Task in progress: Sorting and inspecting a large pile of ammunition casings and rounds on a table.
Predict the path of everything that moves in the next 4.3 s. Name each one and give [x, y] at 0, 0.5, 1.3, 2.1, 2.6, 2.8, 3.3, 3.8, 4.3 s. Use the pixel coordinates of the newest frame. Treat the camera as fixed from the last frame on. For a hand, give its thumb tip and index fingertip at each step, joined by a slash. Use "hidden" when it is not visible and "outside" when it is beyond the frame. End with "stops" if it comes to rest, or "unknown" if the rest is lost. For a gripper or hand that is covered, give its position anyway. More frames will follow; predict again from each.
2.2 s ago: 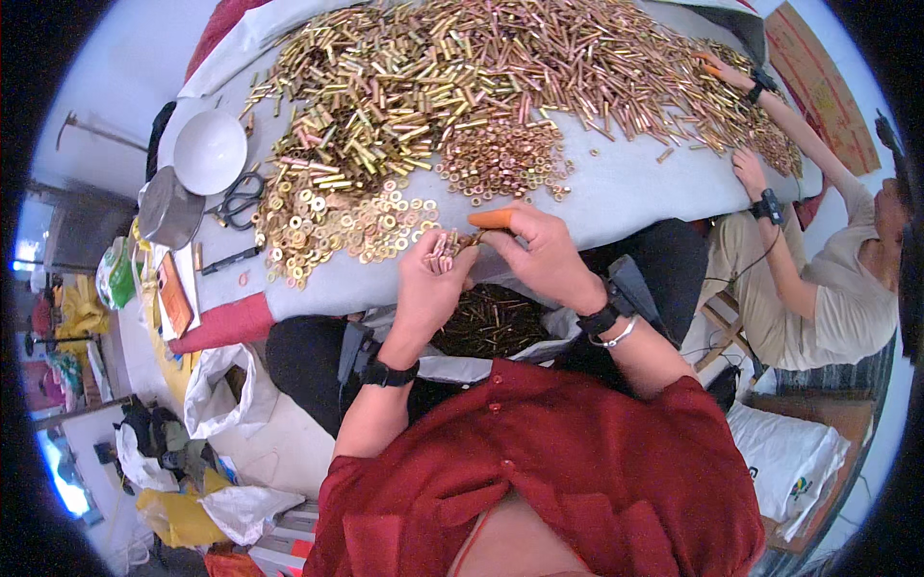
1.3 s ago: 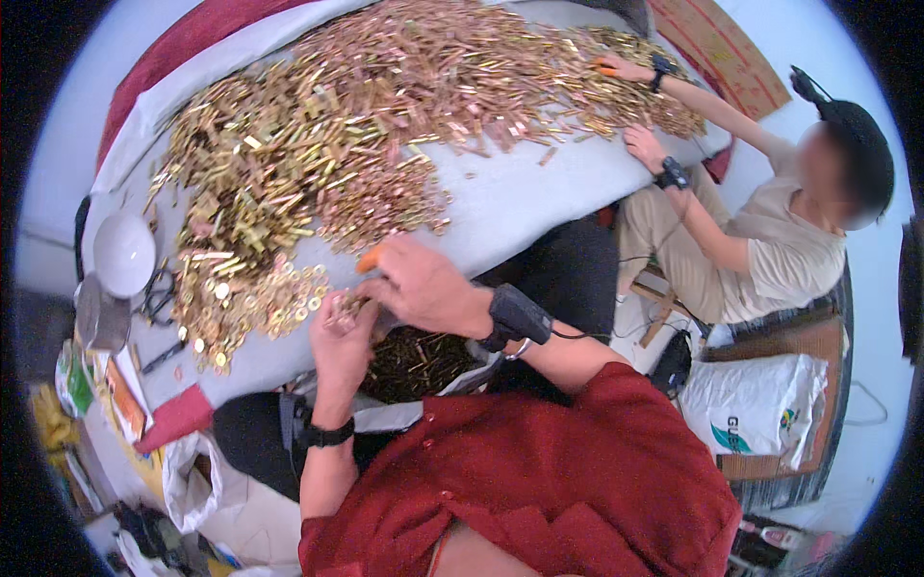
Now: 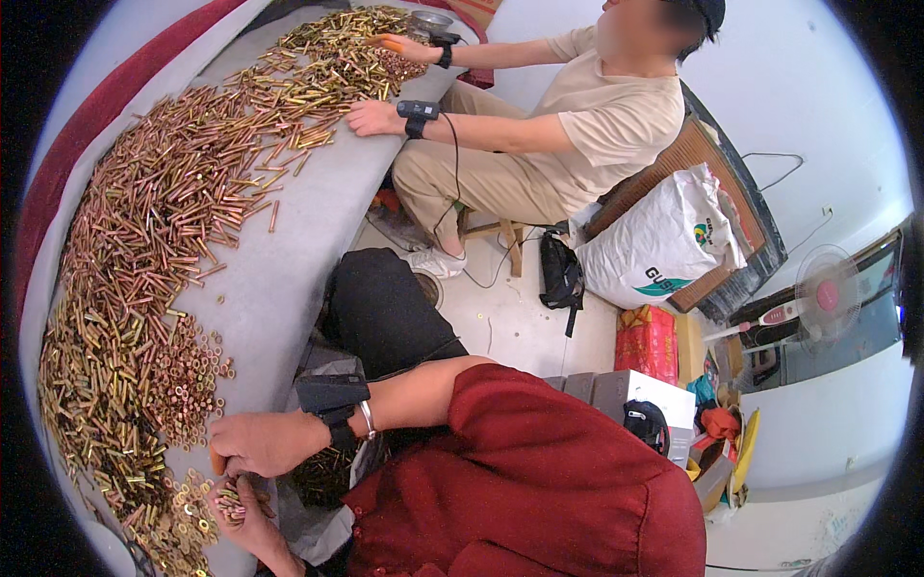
bunch of copper-coloured bolts: [230, 503] [231, 505] [236, 505] [238, 489] [243, 487] [239, 479] [253, 479] [249, 472] [236, 474]
brass sleeve anchor bolt: hidden hidden hidden [237, 470] [242, 471] [240, 458] [251, 460] [248, 453] [238, 454]
left hand: [234, 478]/[222, 478] [234, 479]/[224, 479] [239, 481]/[228, 481] [250, 466]/[242, 471] [255, 466]/[247, 474] [250, 456]/[244, 465] [262, 460]/[251, 468] [259, 455]/[247, 466] [250, 452]/[242, 459]
right hand: [235, 482]/[228, 473] [234, 479]/[230, 454] [242, 473]/[239, 451] [238, 458]/[230, 454] [241, 463]/[236, 450] [242, 449]/[229, 445] [246, 451]/[239, 441] [238, 443]/[243, 425] [230, 434]/[224, 430]

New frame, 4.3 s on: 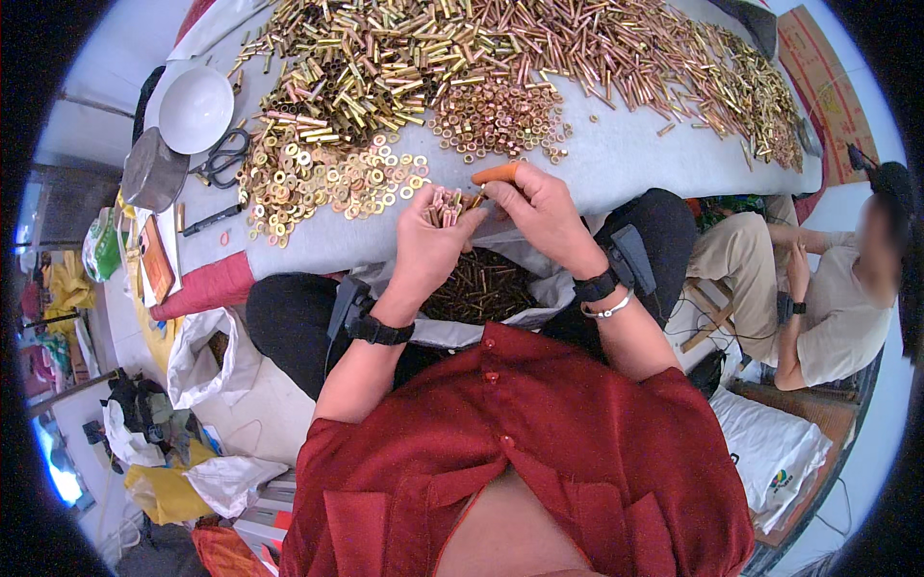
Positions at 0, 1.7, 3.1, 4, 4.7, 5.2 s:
bunch of copper-coloured bolts: [445, 208] [451, 225] [454, 231] [432, 214] [460, 250] [428, 214]
brass sleeve anchor bolt: [472, 201] [483, 221] [477, 218] [472, 199] hidden hidden
left hand: [483, 212]/[466, 207] [491, 233]/[475, 228] [480, 224]/[466, 217] [474, 210]/[457, 207] [491, 277]/[481, 272] [450, 205]/[452, 192]
right hand: [495, 184]/[487, 176] [503, 216]/[495, 198] [488, 204]/[512, 201] [551, 164]/[484, 169] [556, 89]/[558, 86] [547, 99]/[549, 90]

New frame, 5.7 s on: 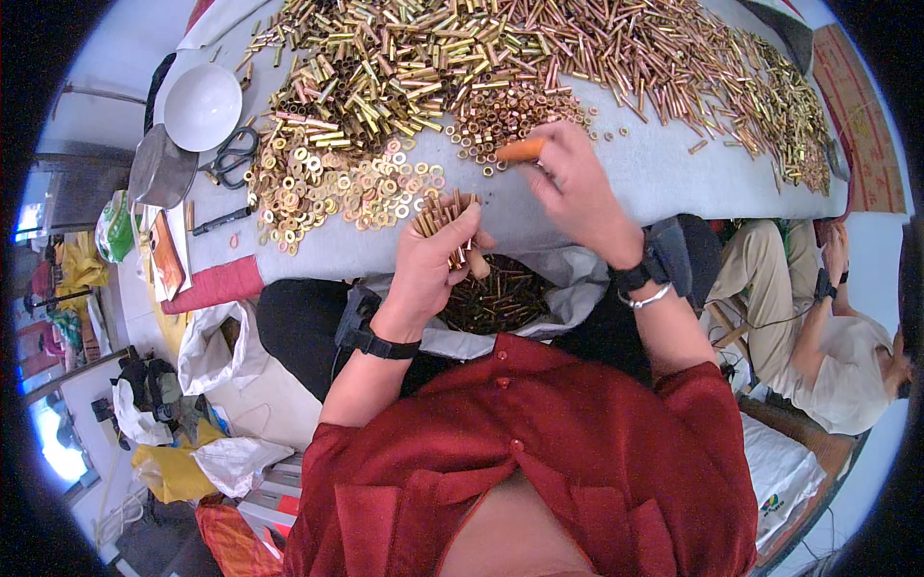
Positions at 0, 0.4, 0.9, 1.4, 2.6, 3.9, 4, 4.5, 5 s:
bunch of copper-coloured bolts: [446, 224] [456, 228] [395, 225] [404, 221] [419, 224] [434, 228] [437, 235] [425, 233] [434, 241]
brass sleeve anchor bolt: [535, 153] [485, 220] [427, 205] [434, 199] [462, 207] [486, 211] [482, 215] [473, 209] [469, 219]
left hand: [472, 211]/[478, 206] [492, 226]/[493, 224] [426, 208]/[433, 206] [435, 208]/[440, 203] [458, 218]/[448, 207] [475, 227]/[462, 211] [475, 228]/[462, 212] [466, 223]/[452, 210] [463, 230]/[453, 221]
right hand: [533, 171]/[516, 154] [522, 217]/[500, 202] [455, 184]/[454, 165] [450, 193]/[456, 188] [483, 206]/[474, 189] [500, 209]/[488, 196] [498, 211]/[490, 199] [490, 207]/[482, 193] [490, 212]/[482, 202]

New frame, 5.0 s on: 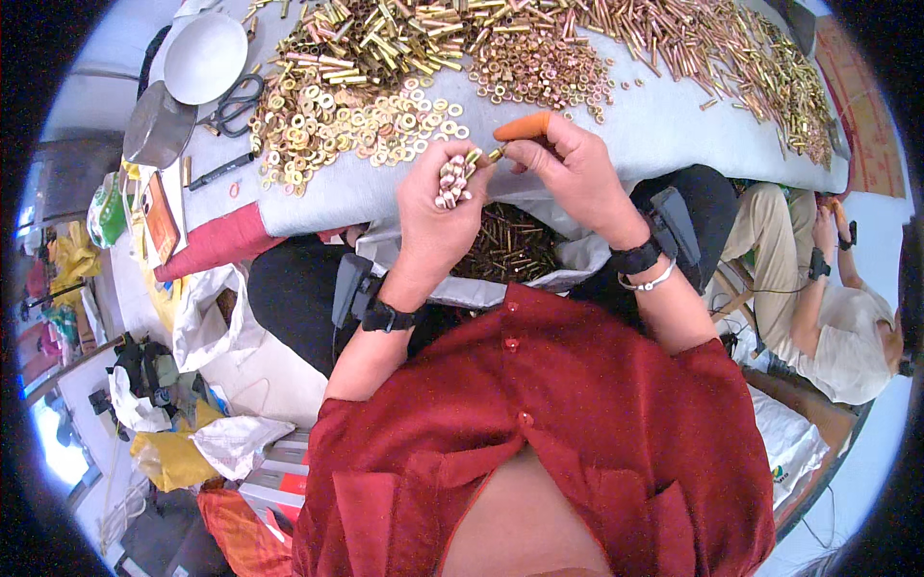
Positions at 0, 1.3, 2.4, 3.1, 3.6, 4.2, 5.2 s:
bunch of copper-coloured bolts: [455, 179] [430, 166] [454, 180] [459, 181] [422, 172] [437, 175] [449, 167]
brass sleeve anchor bolt: hidden hidden hidden [487, 163] [451, 151] [465, 166] [479, 154]
left hand: [484, 169]/[475, 158] [469, 156]/[461, 149] [475, 143]/[489, 151] [495, 182]/[493, 182] [451, 161]/[448, 159] [469, 167]/[474, 165] [484, 166]/[478, 162]
right hand: [515, 148]/[506, 140] [579, 105]/[484, 116] [587, 58]/[578, 39] [496, 156]/[487, 145] [474, 133]/[480, 121] [487, 169]/[489, 157] [497, 145]/[491, 118]

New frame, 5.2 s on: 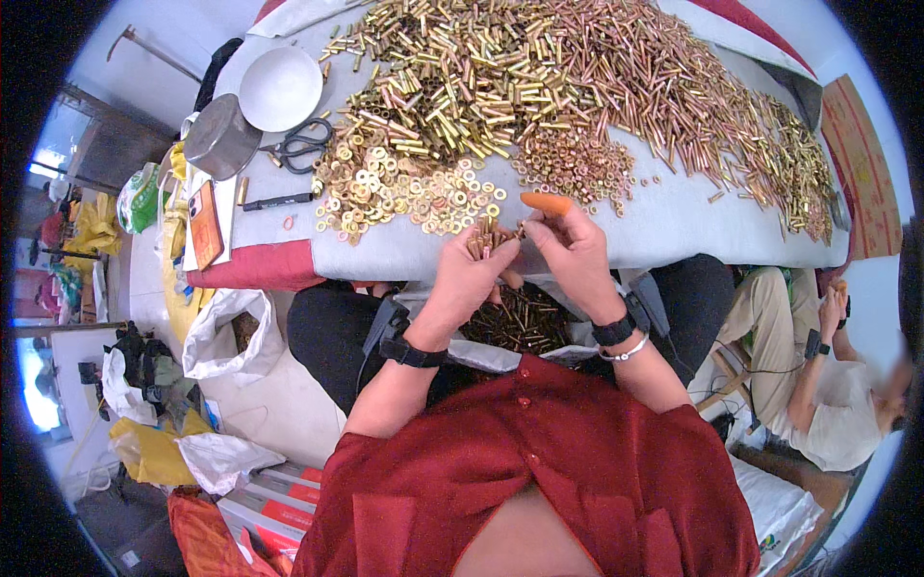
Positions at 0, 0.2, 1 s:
bunch of copper-coloured bolts: [487, 241] [488, 243] [505, 246]
right hand: [531, 227]/[529, 203] [531, 229]/[526, 203] [544, 238]/[540, 220]

